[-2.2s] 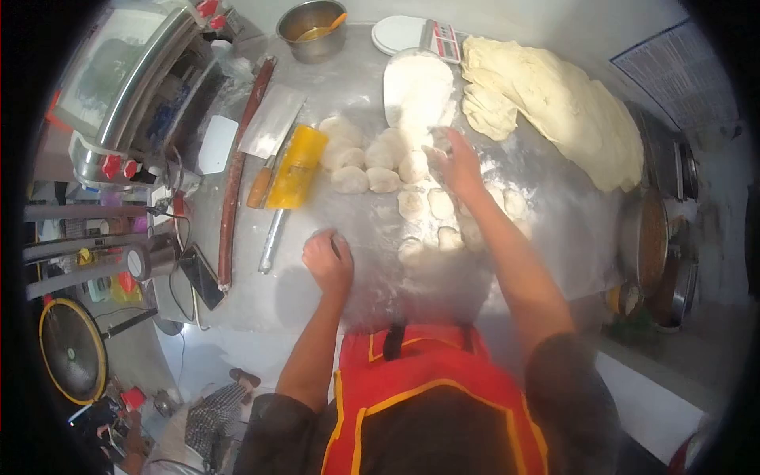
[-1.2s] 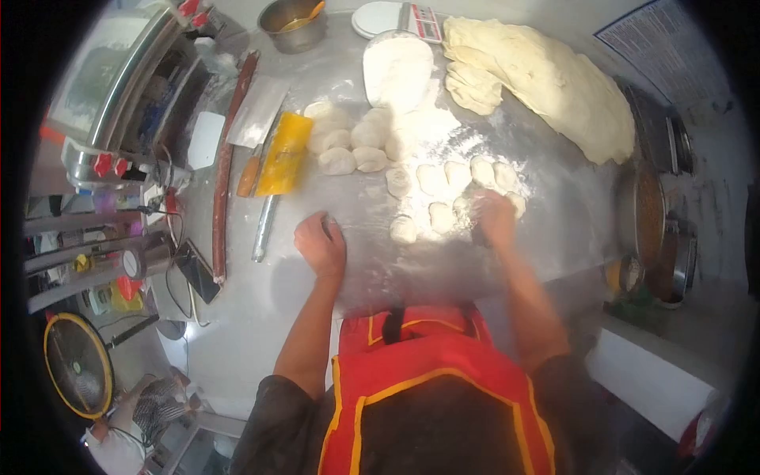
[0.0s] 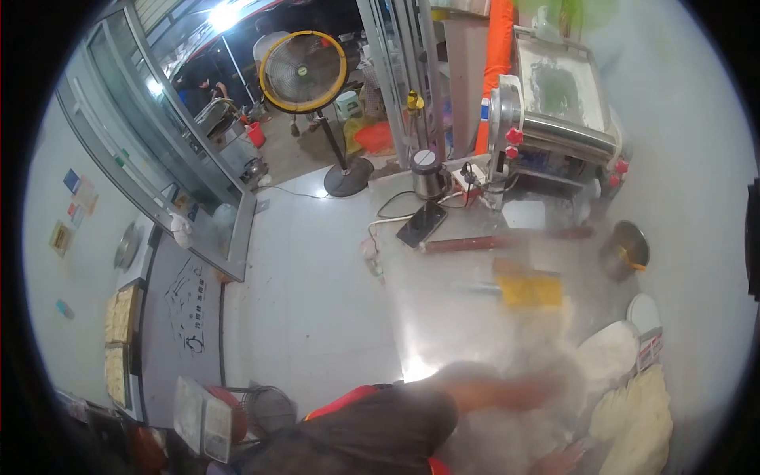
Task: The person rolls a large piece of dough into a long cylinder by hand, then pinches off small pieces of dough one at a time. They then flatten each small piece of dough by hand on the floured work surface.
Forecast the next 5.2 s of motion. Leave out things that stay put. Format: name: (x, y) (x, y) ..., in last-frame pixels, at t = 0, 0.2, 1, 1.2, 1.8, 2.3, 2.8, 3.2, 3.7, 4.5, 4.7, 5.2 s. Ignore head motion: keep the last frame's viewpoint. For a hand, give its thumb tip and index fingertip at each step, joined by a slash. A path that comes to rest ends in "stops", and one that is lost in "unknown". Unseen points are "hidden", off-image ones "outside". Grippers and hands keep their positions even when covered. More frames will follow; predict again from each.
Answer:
small round dough piece: (529, 388) (529, 388) (529, 388) (529, 388) (529, 384) (527, 382) (527, 382) (527, 382) (527, 382) (527, 382) (529, 382) (568, 454)
small round dough piece: (536, 410) (536, 410) (536, 410) (536, 410) (536, 410) (536, 410) (532, 413) (517, 424) (587, 443) stops
small round dough piece: hidden hidden hidden hidden (544, 432) (542, 430) (538, 431) (522, 446) (596, 457) stops
small round dough piece: (546, 449) (546, 449) (546, 449) (546, 449) (546, 449) (546, 449) (546, 449) (546, 449) (549, 447) (506, 427) (519, 389) (567, 458)
small round dough piece: (547, 467) (547, 467) (547, 467) (547, 467) (547, 467) (547, 467) (547, 467) (547, 467) (546, 467) (525, 473) (524, 463) outside
small round dough piece: hidden hidden hidden hidden outside outside outside outside outside outside (513, 466) outside
left hand: (544, 406)/(561, 390) (553, 416)/(569, 399) (552, 442)/(571, 429) (544, 444)/(564, 427) (510, 419)/(534, 406) (499, 403)/(518, 381) (518, 418)/(531, 403) (519, 422)/(540, 410) (539, 452)/(553, 439) (497, 428)/(520, 406) (518, 397)/(522, 368) (560, 462)/(577, 445)
right hand: (563, 445)/(579, 444) (563, 438)/(581, 436) (533, 464)/(555, 466) (540, 459)/(563, 460) (525, 428)/(549, 422) (518, 439)/(538, 438) (528, 437)/(545, 433) (523, 445)/(541, 439) (543, 462)/(559, 460) outside (511, 463)/(529, 460) outside

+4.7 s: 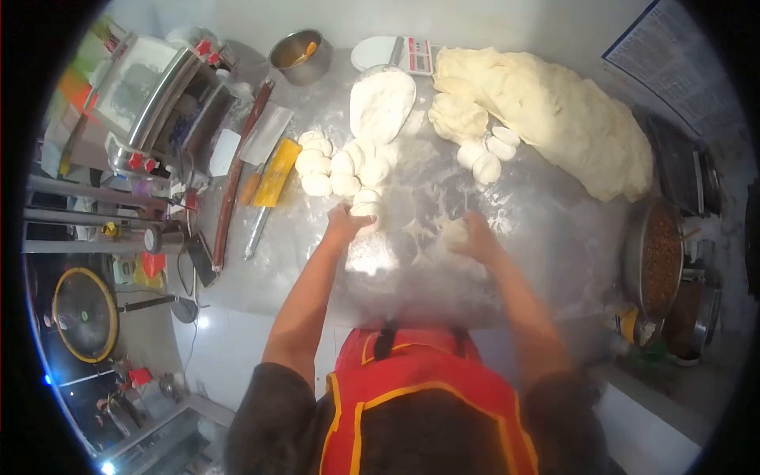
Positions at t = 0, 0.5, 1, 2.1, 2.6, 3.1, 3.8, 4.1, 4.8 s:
large lump of dough: (457, 118) (457, 118) (457, 118) (476, 164) (301, 291) (304, 287) (327, 289) (324, 259) (321, 261)
small round dough piece: (367, 202) (466, 182) (495, 150) hidden hidden hidden hidden hidden hidden
small round dough piece: (365, 217) (466, 187) (492, 155) hidden hidden hidden hidden hidden hidden
small round dough piece: (455, 233) (493, 216) (522, 162) hidden hidden hidden hidden hidden hidden
small round dough piece: (457, 242) (494, 223) (516, 172) hidden hidden hidden hidden hidden hidden
left hand: (374, 220)/(351, 204) (471, 194)/(459, 170) (496, 144)/(489, 126) (391, 209)/(399, 205) (269, 279)/(287, 268) (275, 274)/(292, 265) (329, 294)/(319, 281) (313, 245)/(308, 239) (318, 258)/(312, 253)
right hand: (451, 245)/(459, 222) (492, 226)/(503, 209) (533, 174)/(546, 163) (481, 167)/(483, 133) (327, 304)/(320, 270) (406, 231)/(408, 203) (325, 300)/(323, 283) (321, 244)/(327, 232) (324, 253)/(332, 255)

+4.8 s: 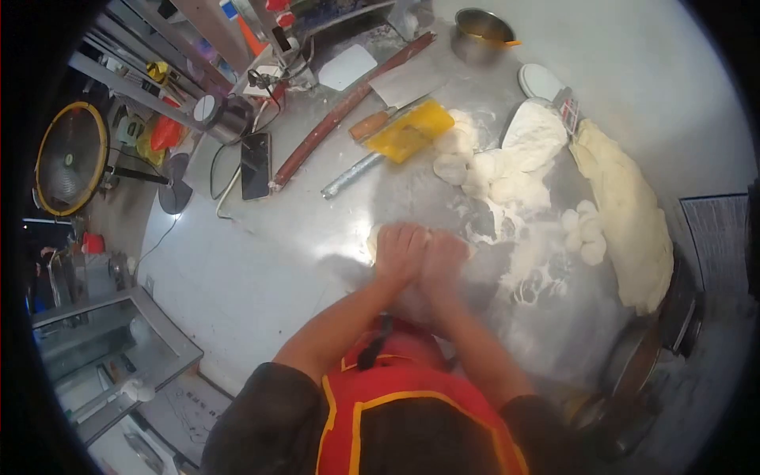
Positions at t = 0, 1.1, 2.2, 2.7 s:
large lump of dough: (420, 246) (403, 208) hidden (394, 211)
left hand: (426, 243)/(422, 235) (432, 200)/(428, 204) (418, 261)/(413, 259) (416, 208)/(412, 208)
right hand: (428, 239)/(431, 244) (437, 198)/(441, 202) (426, 233)/(434, 221) (419, 205)/(427, 201)

